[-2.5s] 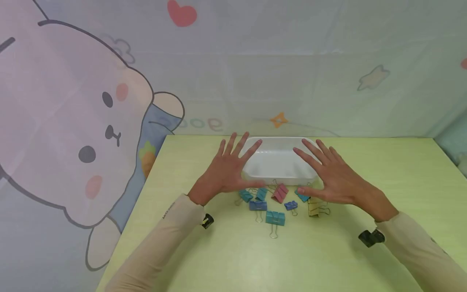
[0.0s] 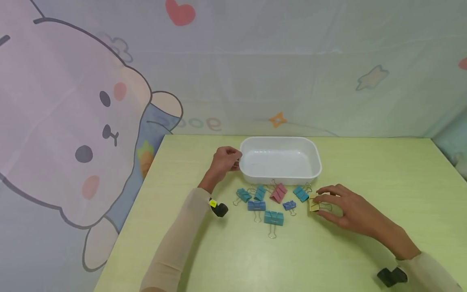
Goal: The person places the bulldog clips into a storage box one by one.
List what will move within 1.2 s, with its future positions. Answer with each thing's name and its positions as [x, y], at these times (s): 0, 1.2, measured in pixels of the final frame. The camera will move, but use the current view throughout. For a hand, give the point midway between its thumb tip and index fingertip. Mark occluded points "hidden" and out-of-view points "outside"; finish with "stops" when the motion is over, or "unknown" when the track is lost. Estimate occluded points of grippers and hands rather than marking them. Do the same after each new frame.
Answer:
yellow binder clip: [314, 204] [293, 142]
right hand: [311, 205] [290, 145]

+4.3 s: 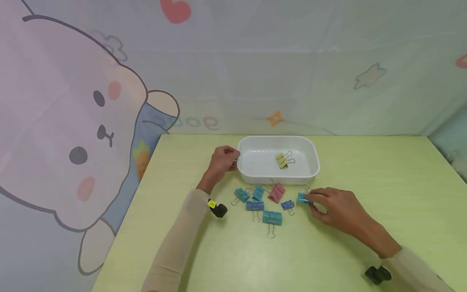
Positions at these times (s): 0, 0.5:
teal binder clip: [304, 199] [294, 177]
right hand: [302, 199] [294, 181]

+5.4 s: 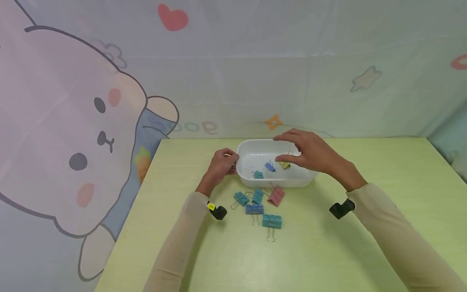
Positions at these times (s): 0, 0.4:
right hand: [273, 151] [276, 168]

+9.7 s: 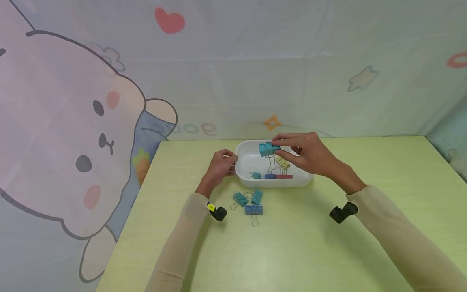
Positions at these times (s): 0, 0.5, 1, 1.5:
large teal binder clip: [269, 148] [268, 140] [264, 168] [264, 168]
right hand: [270, 151] [269, 139] [269, 138] [262, 167]

